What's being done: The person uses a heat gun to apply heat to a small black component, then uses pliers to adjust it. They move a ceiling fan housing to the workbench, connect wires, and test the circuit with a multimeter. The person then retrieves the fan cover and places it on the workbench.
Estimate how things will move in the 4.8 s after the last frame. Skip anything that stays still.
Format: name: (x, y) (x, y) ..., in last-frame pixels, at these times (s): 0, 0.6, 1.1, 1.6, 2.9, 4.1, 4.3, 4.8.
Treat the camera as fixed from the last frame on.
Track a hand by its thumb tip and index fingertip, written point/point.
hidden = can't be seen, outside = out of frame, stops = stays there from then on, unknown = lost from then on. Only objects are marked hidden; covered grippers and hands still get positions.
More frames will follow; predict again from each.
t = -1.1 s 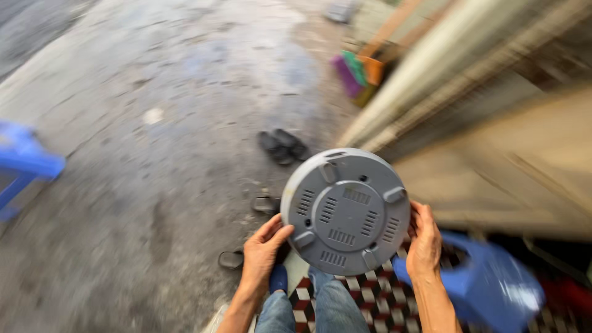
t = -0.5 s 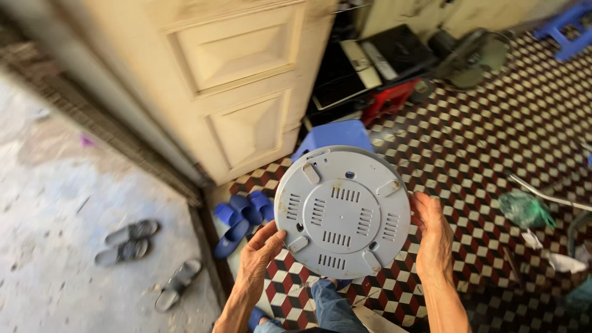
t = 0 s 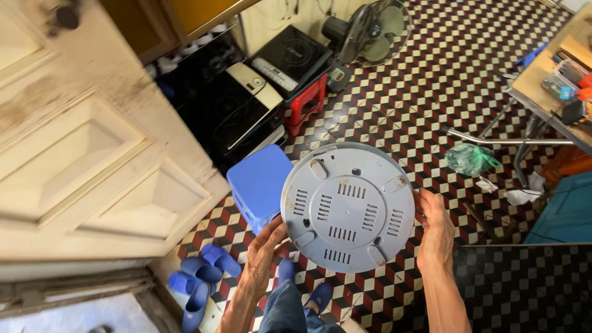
round gray vented plastic cover: (347, 207) (425, 173) (502, 107) (509, 53) outside outside outside outside
left hand: (280, 227)/(286, 219) (363, 175)/(360, 157) (449, 100)/(434, 95) (471, 28)/(460, 42) outside outside outside outside
right hand: (441, 196)/(422, 189) (508, 202)/(492, 189) (579, 134)/(556, 133) (588, 42)/(565, 61) outside outside (580, 17)/(577, 26) (564, 15)/(555, 17)

